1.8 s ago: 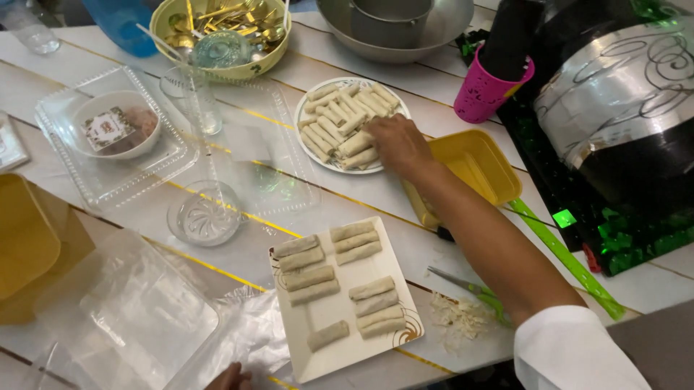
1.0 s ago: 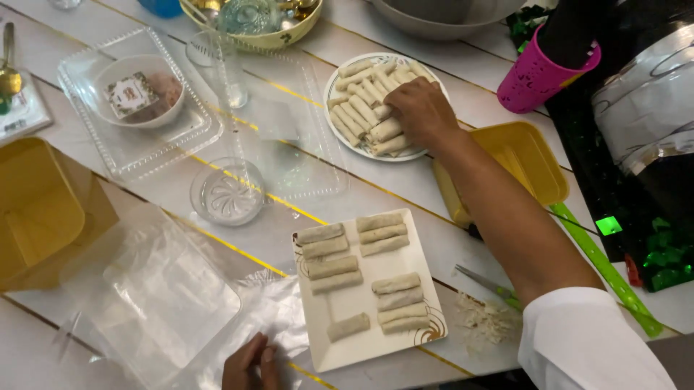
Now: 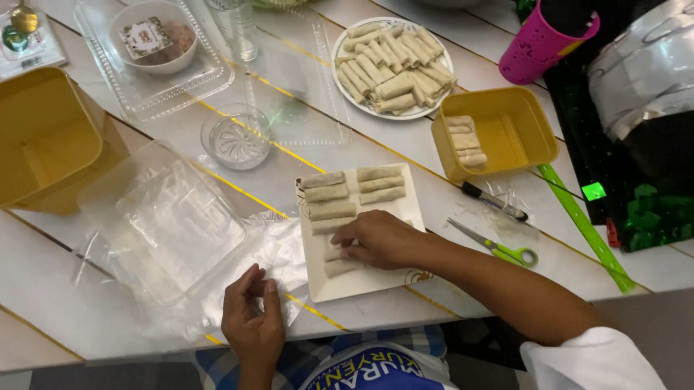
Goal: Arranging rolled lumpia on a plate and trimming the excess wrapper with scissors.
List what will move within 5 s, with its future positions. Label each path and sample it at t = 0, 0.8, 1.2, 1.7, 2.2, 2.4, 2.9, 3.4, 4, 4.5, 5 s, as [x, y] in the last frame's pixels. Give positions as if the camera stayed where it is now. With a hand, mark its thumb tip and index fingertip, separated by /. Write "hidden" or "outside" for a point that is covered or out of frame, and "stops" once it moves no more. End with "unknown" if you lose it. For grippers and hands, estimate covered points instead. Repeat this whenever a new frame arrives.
rolled lumpia: hidden hidden hidden hidden hidden hidden [417, 70] [410, 100] [381, 164] [383, 231] [391, 231]
right hand: [344, 255]/[336, 244] [357, 247]/[346, 243] [361, 242]/[350, 239] [438, 95]/[430, 78] [396, 83]/[390, 85] [397, 85]/[400, 92] [412, 61]/[414, 54] [409, 98]/[404, 86] [384, 164]/[374, 152] [390, 234]/[380, 225] [403, 244]/[391, 223]

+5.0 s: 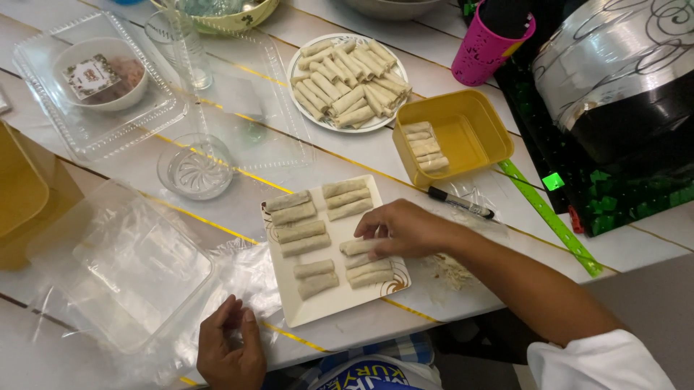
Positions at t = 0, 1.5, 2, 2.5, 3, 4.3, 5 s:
right hand: [373, 259]/[359, 239] [370, 262]/[361, 248] [391, 261]/[380, 231] [372, 253]/[374, 243] [379, 265]/[378, 233] [386, 266]/[385, 238] [393, 237]/[387, 224]

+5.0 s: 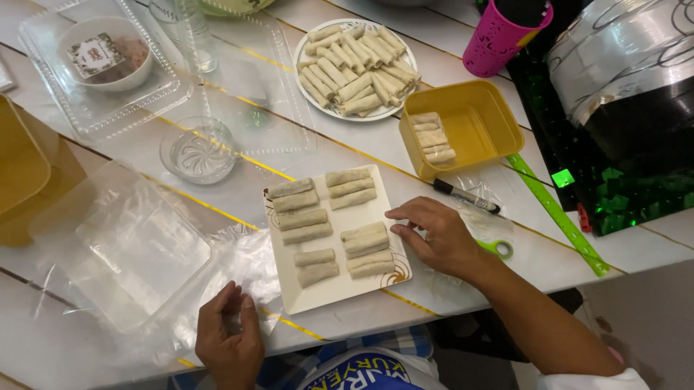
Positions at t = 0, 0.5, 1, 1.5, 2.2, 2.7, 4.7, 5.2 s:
rolled lumpia: [365, 242] [363, 242] [361, 244] [310, 261] [320, 265] [313, 268] [366, 244] [366, 244]
right hand: [394, 228]/[389, 214] [376, 233]/[368, 223] [365, 248]/[362, 238] [318, 266]/[316, 255] [353, 246]/[344, 216] [324, 273]/[318, 261] [341, 60]/[339, 48] [335, 54]/[339, 52]

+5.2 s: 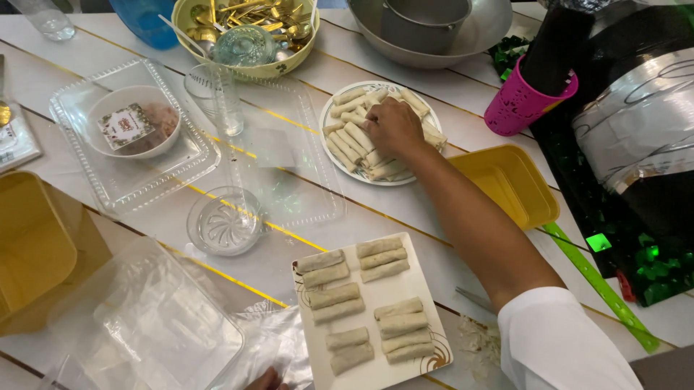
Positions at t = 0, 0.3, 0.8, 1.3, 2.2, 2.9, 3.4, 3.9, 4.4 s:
rolled lumpia: hidden [376, 112] [384, 137] [391, 301] [402, 336] [403, 336] [403, 334] [405, 334] [407, 339]
right hand: [366, 125]/[369, 122] [376, 120]/[374, 118] [402, 138]/[398, 133] [425, 314]/[413, 304] [443, 359]/[441, 335] [430, 365]/[433, 325] [425, 362]/[431, 328] [429, 364]/[436, 318] [437, 354]/[440, 319]

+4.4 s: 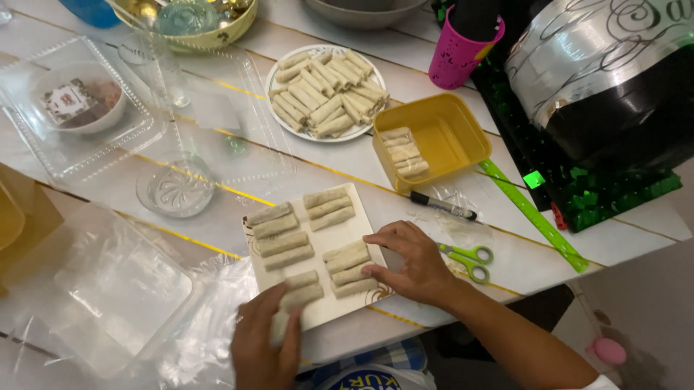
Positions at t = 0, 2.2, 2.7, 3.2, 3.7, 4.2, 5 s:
rolled lumpia: hidden hidden hidden [313, 97] [331, 240] [339, 251] [339, 254]
right hand: [363, 271]/[365, 241] [312, 68]/[316, 62] [315, 68]/[313, 62] [306, 100]/[305, 98] [334, 240]/[326, 234] [343, 235]/[332, 230] [339, 254]/[334, 250]

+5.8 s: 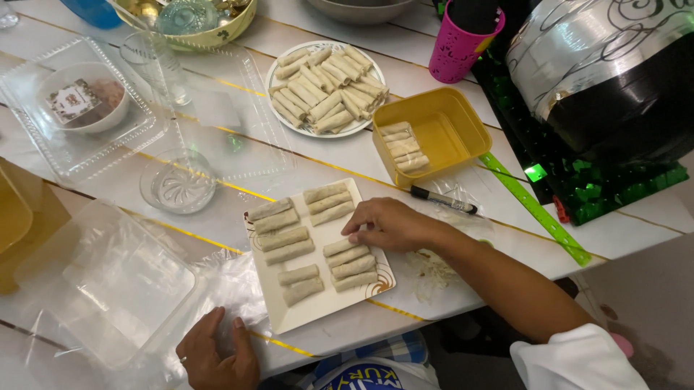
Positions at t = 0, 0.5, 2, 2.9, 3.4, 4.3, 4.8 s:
right hand: [352, 240]/[346, 236] [354, 234]/[340, 221] [358, 112]/[352, 94] [353, 119]/[358, 102] [355, 111]/[356, 103] [355, 92]/[348, 94] [361, 98]/[355, 90]

